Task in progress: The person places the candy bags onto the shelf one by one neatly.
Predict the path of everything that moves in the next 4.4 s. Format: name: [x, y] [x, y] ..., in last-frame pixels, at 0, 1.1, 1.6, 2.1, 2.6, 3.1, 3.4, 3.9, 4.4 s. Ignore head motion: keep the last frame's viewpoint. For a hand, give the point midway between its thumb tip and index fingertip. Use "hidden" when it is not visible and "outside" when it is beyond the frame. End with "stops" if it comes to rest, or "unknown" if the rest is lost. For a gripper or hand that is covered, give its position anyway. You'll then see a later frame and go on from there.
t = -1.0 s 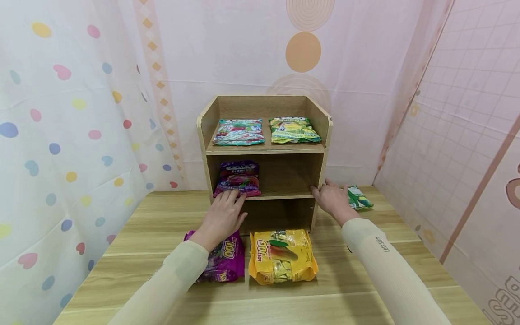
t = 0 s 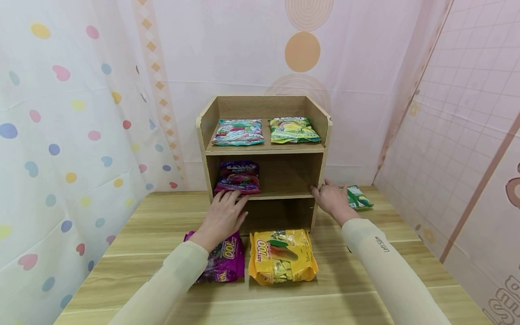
left hand: [237, 203] [240, 201] [233, 196] [215, 188] [201, 182] [198, 179] [199, 179] [200, 182] [200, 184]

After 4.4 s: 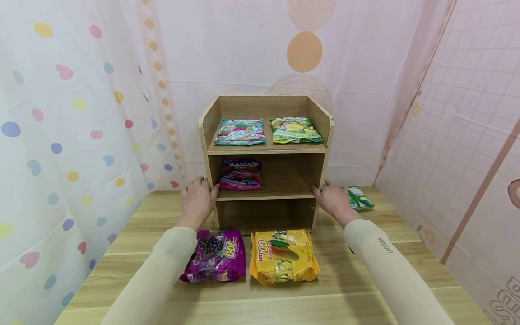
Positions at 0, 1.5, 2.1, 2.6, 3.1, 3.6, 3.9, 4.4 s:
green Fox's Spring Tea candy bag: [357, 198] [357, 198] [349, 198] [350, 200] [351, 209] [351, 221] stops
right hand: [304, 192] [329, 205] [333, 206] [334, 217] [340, 230] [342, 225] stops

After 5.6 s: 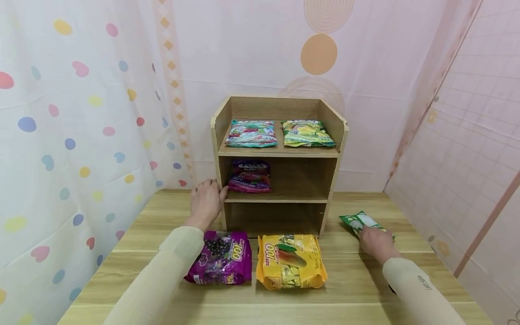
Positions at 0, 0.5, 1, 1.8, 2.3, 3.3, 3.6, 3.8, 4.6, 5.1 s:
green Fox's Spring Tea candy bag: [364, 227] [358, 224] [357, 223] [359, 227] [352, 236] [352, 238] [351, 238] [352, 239] [357, 221] [368, 208]
right hand: [351, 235] [348, 220] [348, 218] [353, 218] [355, 224] [349, 233] [348, 237] [349, 238] [356, 224] [366, 215]

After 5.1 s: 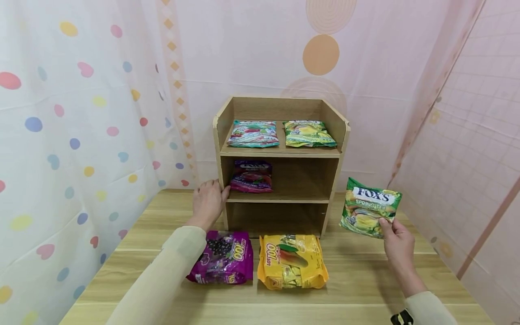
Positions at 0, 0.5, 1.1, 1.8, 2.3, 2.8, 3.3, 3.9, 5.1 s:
green Fox's Spring Tea candy bag: [370, 209] [361, 204] [344, 203] [324, 205] [313, 203] [303, 194] [298, 193] [298, 190] [300, 187]
right hand: [368, 215] [358, 211] [342, 210] [323, 209] [313, 207] [308, 202] [307, 187] [299, 190] [282, 200]

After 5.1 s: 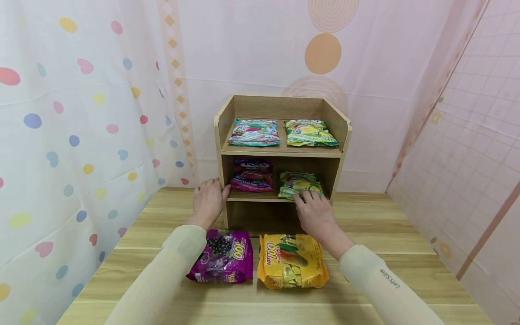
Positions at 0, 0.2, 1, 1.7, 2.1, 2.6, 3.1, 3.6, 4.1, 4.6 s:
right hand: [283, 199] [281, 201] [279, 202] [280, 201] [280, 202] [281, 203] [282, 204] [275, 213] [275, 231] [278, 238]

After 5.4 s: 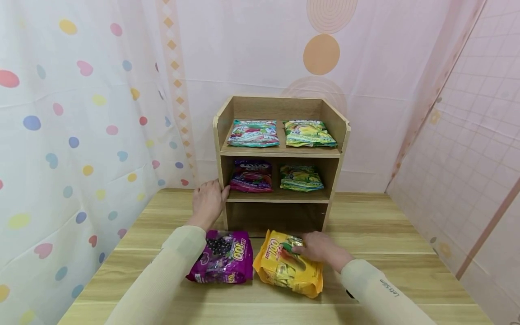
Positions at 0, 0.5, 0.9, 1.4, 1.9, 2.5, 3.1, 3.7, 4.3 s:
large yellow Lot 100 mango candy bag: [290, 263] [291, 265] [292, 267] [293, 266] [289, 264] [287, 262] [286, 247] [296, 228] [297, 228]
right hand: [285, 244] [288, 246] [292, 249] [296, 257] [295, 256] [292, 252] [291, 237] [303, 226] [303, 232]

